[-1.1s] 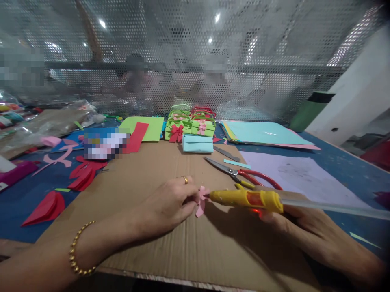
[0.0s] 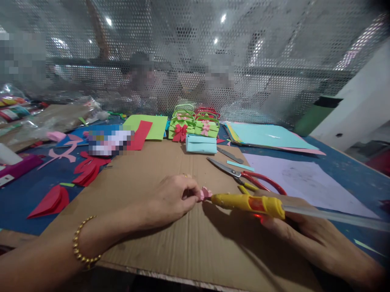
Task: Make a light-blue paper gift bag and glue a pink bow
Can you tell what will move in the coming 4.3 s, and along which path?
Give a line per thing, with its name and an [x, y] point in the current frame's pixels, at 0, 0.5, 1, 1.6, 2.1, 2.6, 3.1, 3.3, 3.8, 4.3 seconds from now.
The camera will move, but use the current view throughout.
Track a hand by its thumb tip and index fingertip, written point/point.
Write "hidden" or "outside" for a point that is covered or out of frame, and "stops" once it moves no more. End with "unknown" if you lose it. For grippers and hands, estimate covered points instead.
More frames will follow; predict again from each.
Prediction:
yellow hot glue gun: [250, 204] [249, 198] [250, 203] [253, 194] [250, 194] [255, 192] [253, 194] [252, 195] [251, 199] [258, 195]
small pink paper bow: [204, 195] [204, 194] [203, 198] [205, 200] stops
left hand: [199, 196]/[203, 201] [199, 202]/[202, 207] [199, 193]/[204, 201] [202, 198]/[207, 211] [203, 199]/[214, 206] [204, 201]/[216, 209] [203, 200]/[218, 206] [203, 200]/[218, 206] [202, 199]/[211, 211] [199, 197]/[214, 200]
right hand: [257, 217]/[260, 228] [258, 212]/[249, 215] [259, 216]/[256, 229] [262, 209]/[255, 214] [260, 211]/[256, 215] [265, 208]/[260, 213] unknown

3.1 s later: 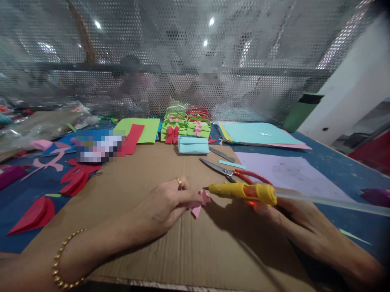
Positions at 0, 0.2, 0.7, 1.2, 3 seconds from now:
yellow hot glue gun: [243, 192] [242, 193] [241, 197] [248, 192] [252, 198]
small pink paper bow: [199, 202] [200, 202] [198, 202] [200, 203] [208, 201]
left hand: [195, 201]/[210, 206] [194, 201]/[210, 206] [193, 201]/[203, 212] [191, 199]/[205, 200] [210, 199]/[201, 204]

